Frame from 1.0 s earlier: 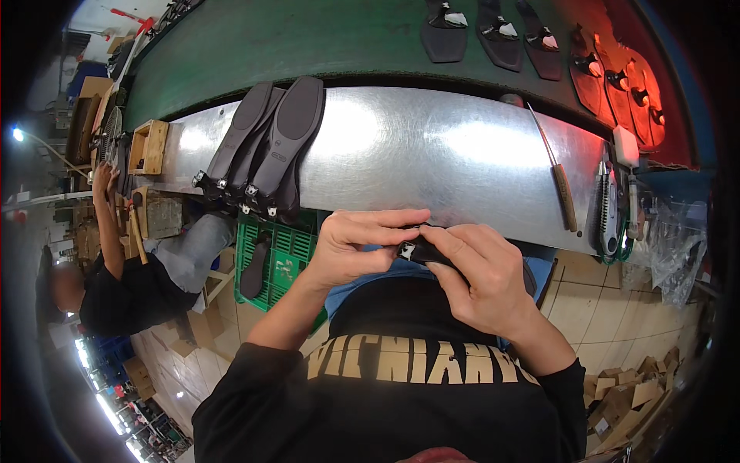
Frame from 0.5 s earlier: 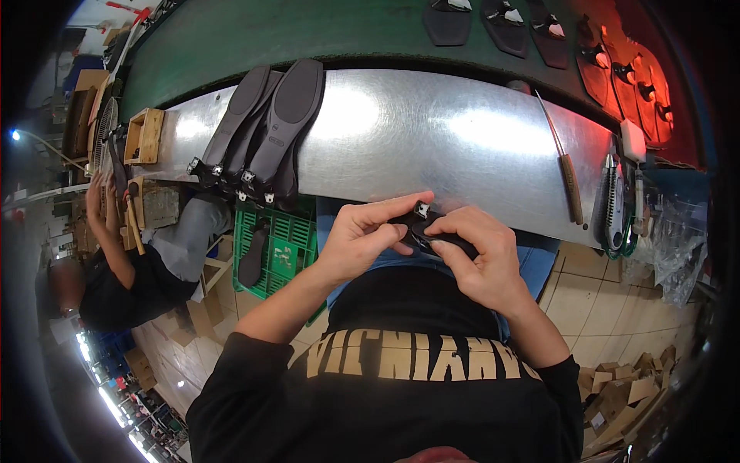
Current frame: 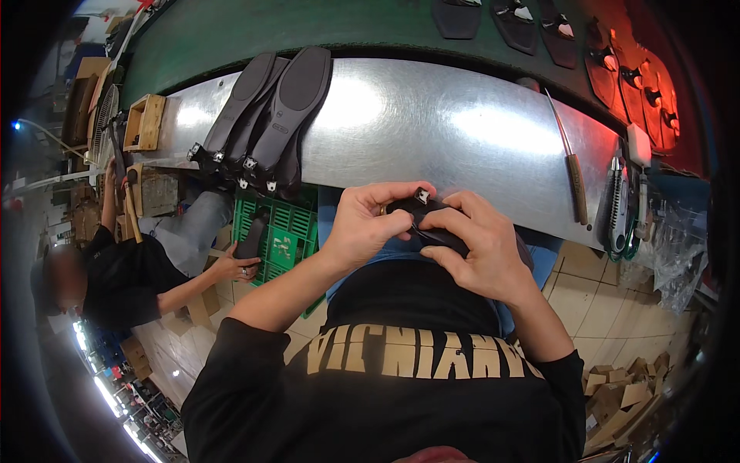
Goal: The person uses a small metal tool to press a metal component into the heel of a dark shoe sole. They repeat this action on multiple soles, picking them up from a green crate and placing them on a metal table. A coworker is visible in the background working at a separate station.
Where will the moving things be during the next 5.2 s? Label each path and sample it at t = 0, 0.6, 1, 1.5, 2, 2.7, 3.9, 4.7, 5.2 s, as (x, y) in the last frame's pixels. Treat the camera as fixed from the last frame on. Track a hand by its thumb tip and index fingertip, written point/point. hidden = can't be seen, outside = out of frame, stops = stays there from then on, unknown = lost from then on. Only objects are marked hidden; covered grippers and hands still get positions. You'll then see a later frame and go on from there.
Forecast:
dark heeled shoe sole: (445, 229) (439, 221) (439, 229) (434, 235) (448, 155) (487, 155) (485, 167) (482, 108) (486, 122)
thin metal tool with wooden handle: (570, 159) (570, 159) (570, 159) (570, 159) (569, 143) (453, 216) (410, 240) (398, 241) (402, 200)
left hand: (406, 218)/(428, 189) (393, 197)/(416, 168) (405, 204)/(425, 197) (417, 224)/(424, 220) (370, 172)/(389, 159) (412, 167)/(421, 180) (353, 134)/(402, 165) (349, 121)/(385, 159) (338, 124)/(376, 162)
right hand: (433, 246)/(434, 227) (436, 233)/(439, 210) (438, 225)/(449, 219) (432, 235)/(438, 225) (572, 145)/(577, 125) (455, 228)/(455, 191) (418, 261)/(412, 254) (403, 258)/(405, 258) (413, 218)/(414, 217)

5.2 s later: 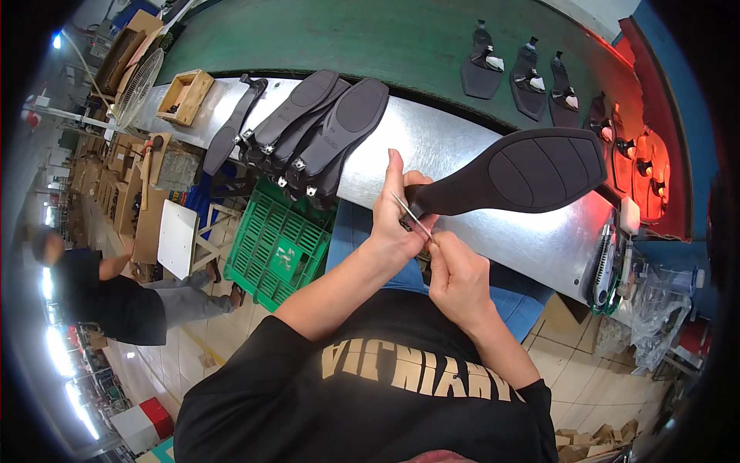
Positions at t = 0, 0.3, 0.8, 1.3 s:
dark heeled shoe sole: (503, 179) (493, 171) (354, 110) (359, 114)
thin metal tool with wooden handle: (424, 230) (426, 232) (435, 196) (476, 165)
dark heeled shoe sole: (232, 126) (232, 126) (232, 126) (248, 118)
left hand: (385, 153)/(412, 193) (388, 153)/(416, 185) (250, 133)/(303, 129) (257, 92)/(249, 80)
right hand: (433, 247)/(435, 246) (433, 253)/(435, 252) (440, 209)/(436, 216) (470, 182)/(461, 170)

